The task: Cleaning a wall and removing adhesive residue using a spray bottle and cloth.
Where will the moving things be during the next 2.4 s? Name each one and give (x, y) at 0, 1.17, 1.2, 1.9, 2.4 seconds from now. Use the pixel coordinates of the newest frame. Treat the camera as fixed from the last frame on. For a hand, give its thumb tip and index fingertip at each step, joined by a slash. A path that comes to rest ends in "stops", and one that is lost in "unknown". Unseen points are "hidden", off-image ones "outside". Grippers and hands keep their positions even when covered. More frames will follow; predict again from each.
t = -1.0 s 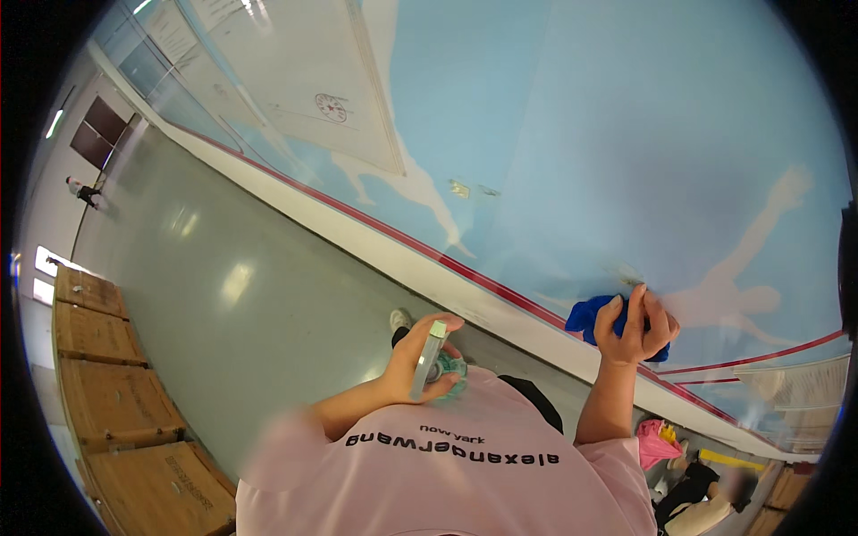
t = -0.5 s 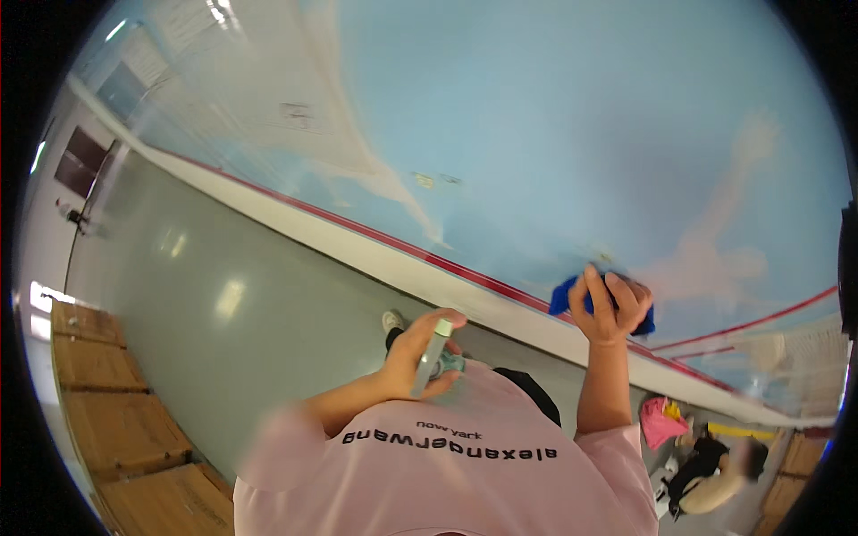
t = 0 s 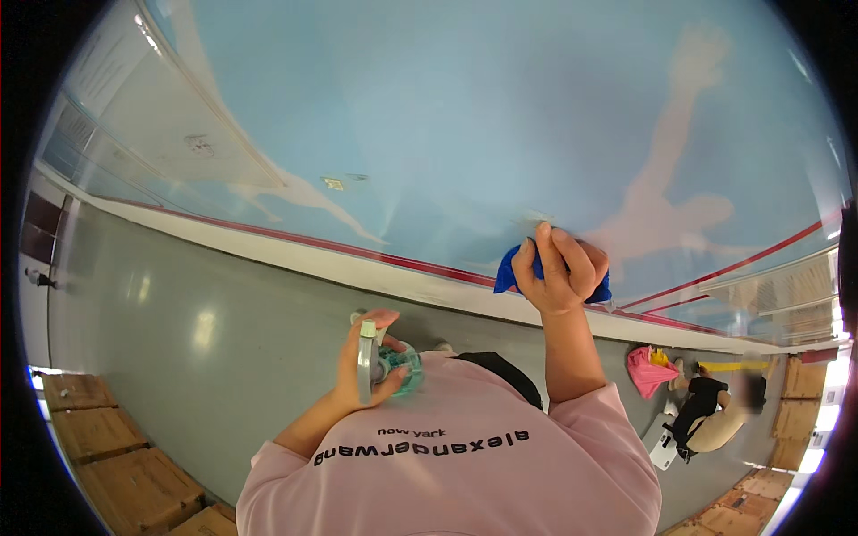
blue cloth: (547, 272) (563, 278) stops
left hand: (399, 370)/(387, 318) (401, 370)/(389, 319) (399, 371)/(386, 319) (393, 372)/(379, 321) (378, 371)/(361, 322)

